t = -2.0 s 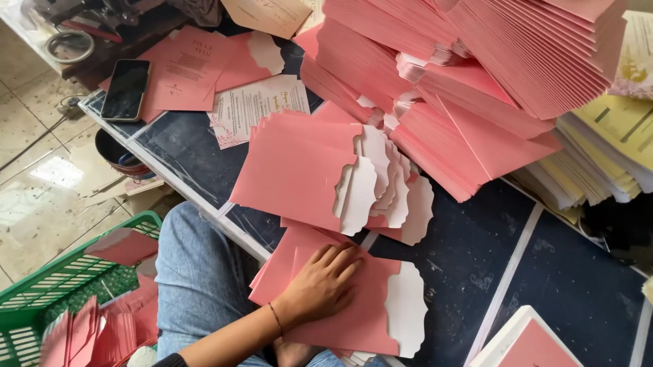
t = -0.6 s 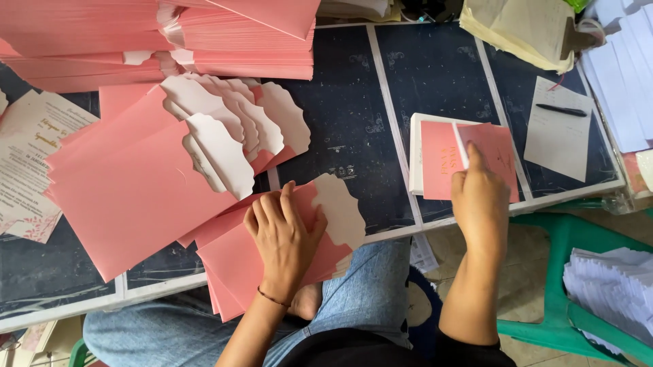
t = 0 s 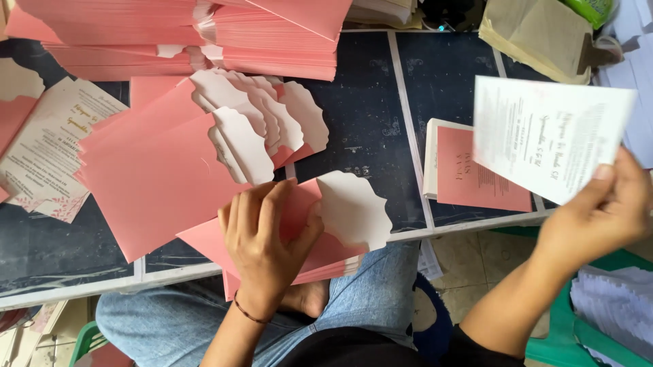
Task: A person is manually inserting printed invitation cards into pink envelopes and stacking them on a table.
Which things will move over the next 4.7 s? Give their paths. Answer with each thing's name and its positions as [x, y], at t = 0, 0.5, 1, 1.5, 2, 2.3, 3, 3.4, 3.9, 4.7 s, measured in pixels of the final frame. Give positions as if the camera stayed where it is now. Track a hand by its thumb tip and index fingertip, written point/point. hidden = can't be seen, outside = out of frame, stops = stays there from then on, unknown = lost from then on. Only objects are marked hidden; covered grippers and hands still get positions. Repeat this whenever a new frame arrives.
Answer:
pink envelope: [291, 232] [250, 248] [226, 250] [243, 243] [291, 219] [307, 202] [299, 209] [288, 215] [224, 141] [181, 137]
printed invitation card: [549, 138] hidden hidden [222, 269] [279, 292] [310, 257] [238, 275] hidden hidden hidden
left hand: [312, 199]/[290, 185] [284, 202]/[272, 181] [272, 196]/[249, 179] [294, 198]/[270, 176] [257, 200]/[189, 172] [255, 217]/[243, 202] [239, 230]/[247, 218] [238, 232]/[246, 227] [154, 166]/[141, 152] [335, 215]/[298, 177]
right hand: [613, 164]/[614, 145] [492, 159]/[517, 128] [441, 186]/[470, 156] [389, 202]/[410, 170] [400, 199]/[419, 163] [382, 210]/[400, 158] [350, 225]/[360, 165] [371, 209]/[360, 179] [437, 163]/[478, 154] [427, 186]/[464, 164]

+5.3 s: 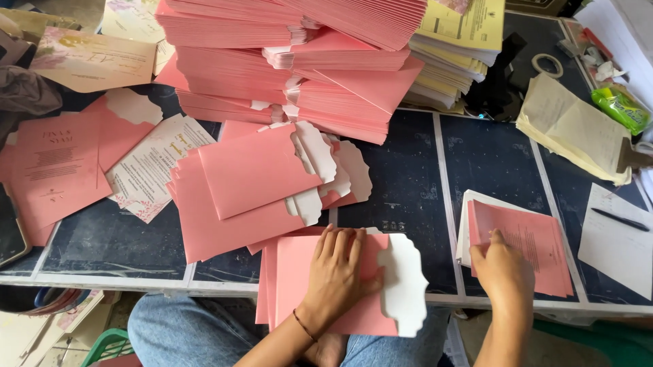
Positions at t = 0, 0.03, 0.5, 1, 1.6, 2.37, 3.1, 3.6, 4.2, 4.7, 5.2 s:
pink envelope: [349, 284] [351, 287] [328, 294] [293, 284] [279, 271] [329, 260] [289, 222] [250, 183] stops
printed invitation card: [518, 245] [518, 245] [570, 222] [411, 233] [384, 256] [404, 246] hidden hidden hidden hidden hidden
pink envelope: hidden hidden hidden hidden [334, 307] [334, 307] [334, 307] [334, 307] [343, 275] [320, 259] [300, 267]
printed invitation card: hidden hidden [517, 253] [517, 253] [517, 253] [517, 253] [517, 253] [533, 234] [505, 220] [463, 246] [396, 267]
left hand: [381, 266]/[362, 230] [385, 268]/[364, 230] [357, 268]/[330, 224] [337, 255]/[310, 222] [335, 249]/[306, 214] [352, 269]/[311, 215] [236, 232]/[228, 252] [330, 245]/[319, 215] [376, 267]/[360, 235] [377, 256]/[346, 206] [360, 263]/[332, 210]
right hand: [482, 245]/[499, 232] [487, 247]/[499, 231] [635, 265]/outside [469, 236]/[521, 202] [450, 258]/[486, 218] [414, 262]/[434, 227] [452, 240]/[475, 222] [487, 242]/[496, 231] [546, 249]/[578, 222] [498, 270]/[552, 231] [465, 267]/[505, 224]

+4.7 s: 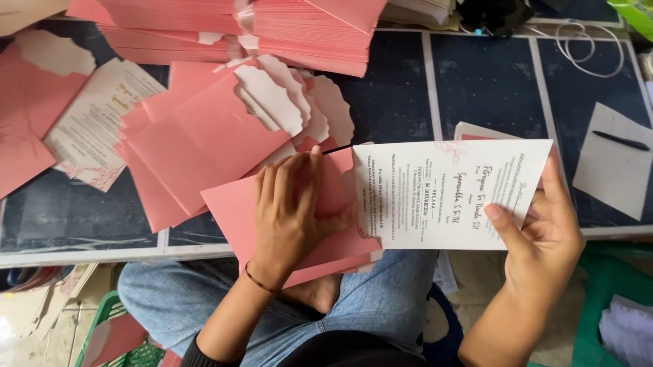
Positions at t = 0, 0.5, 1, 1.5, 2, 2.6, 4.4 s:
pink envelope: [291, 216] [258, 232] [225, 231] [236, 208] [247, 217] [315, 197] [222, 133]
printed invitation card: [449, 196] [390, 219] [318, 214] [324, 201] [309, 211] [348, 203] hidden
pink envelope: hidden [292, 276] [292, 276] [292, 276] [292, 276] [292, 276] [314, 243]
left hand: [358, 205]/[318, 152] [338, 215]/[301, 158] [291, 194]/[263, 158] [192, 193]/[150, 162] [187, 210]/[180, 193] [272, 202]/[263, 176] [370, 215]/[362, 186]
right hand: [490, 207]/[553, 161] [455, 209]/[502, 157] [395, 206]/[430, 152] [402, 196]/[439, 143] [385, 197]/[415, 146] [394, 195]/[390, 157] unknown

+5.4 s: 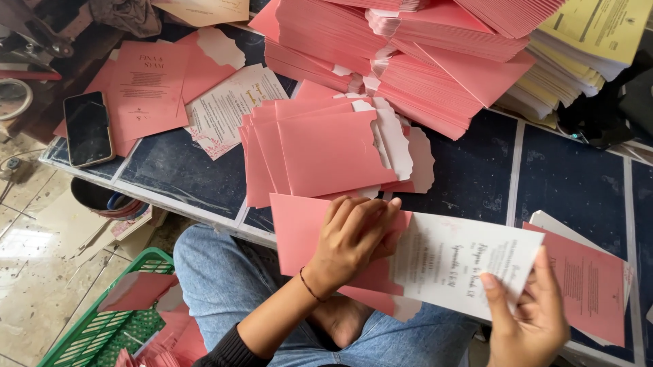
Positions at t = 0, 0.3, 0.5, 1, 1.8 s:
pink envelope: [342, 245] [349, 250] [404, 244] [407, 239] [322, 144]
printed invitation card: [464, 267] [433, 265] [477, 262] [459, 244] hidden
pink envelope: hidden hidden [370, 293] [370, 293] [384, 259]
left hand: [397, 221]/[397, 205] [404, 233]/[404, 207] [377, 218]/[350, 174] [348, 224]/[342, 191] [383, 244]/[387, 209]
right hand: [484, 280]/[537, 250] [436, 277]/[473, 241] [479, 269]/[523, 243] [447, 261]/[472, 221] [518, 267]/[552, 269]

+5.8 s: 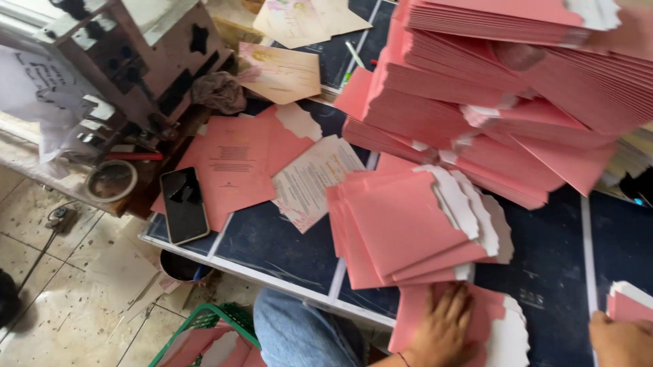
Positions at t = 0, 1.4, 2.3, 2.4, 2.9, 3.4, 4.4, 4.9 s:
pink envelope: [459, 328] [444, 333] [484, 335] [494, 337] [522, 346] [520, 350] [385, 212] [398, 210]
printed invitation card: [633, 309] outside outside outside outside outside hidden hidden
roll of clear tape: hidden outside outside outside outside outside [532, 259] outside
left hand: [477, 346]/[472, 297] [477, 315]/[484, 304] [546, 316]/[553, 301] [564, 327]/[573, 312] [598, 345]/[602, 321] [597, 358]/[595, 329] [366, 228]/[358, 212] [493, 311]/[499, 287]
right hand: [608, 315]/outside outside outside outside outside outside/[609, 355] [527, 278]/[530, 279] outside

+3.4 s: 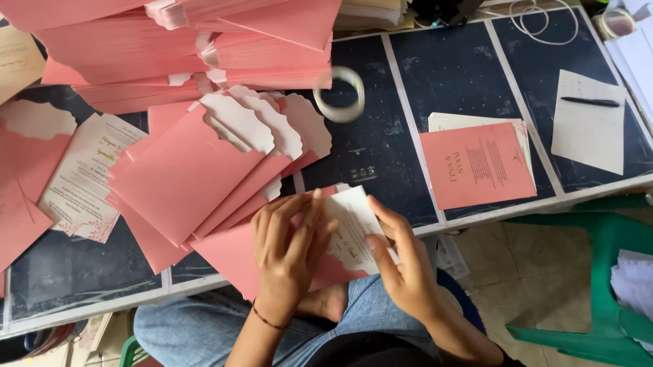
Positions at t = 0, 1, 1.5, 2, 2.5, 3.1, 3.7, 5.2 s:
pink envelope: [281, 248] [151, 174] [164, 164] [164, 164] [164, 164] [164, 164] [164, 164] hidden
pink envelope: hidden [305, 232] [305, 232] [301, 244] [318, 253] [235, 258] [232, 251] [171, 166]
printed invitation card: [477, 165] [477, 165] [477, 165] [448, 167] [399, 186] [267, 239] [235, 214] hidden
roll of clear tape: [339, 95] [348, 135] [475, 58] [461, 75] stops
left hand: [333, 219]/[319, 194] [80, 216]/[60, 203] [308, 209]/[301, 185] [325, 216]/[312, 191] [333, 211]/[321, 194] [275, 204]/[252, 185] [288, 205]/[278, 184] [128, 225]/[68, 218]
right hand: [370, 243]/[370, 202] [354, 155]/[355, 154] [464, 91]/[509, 52] [457, 176]/[459, 158] unknown

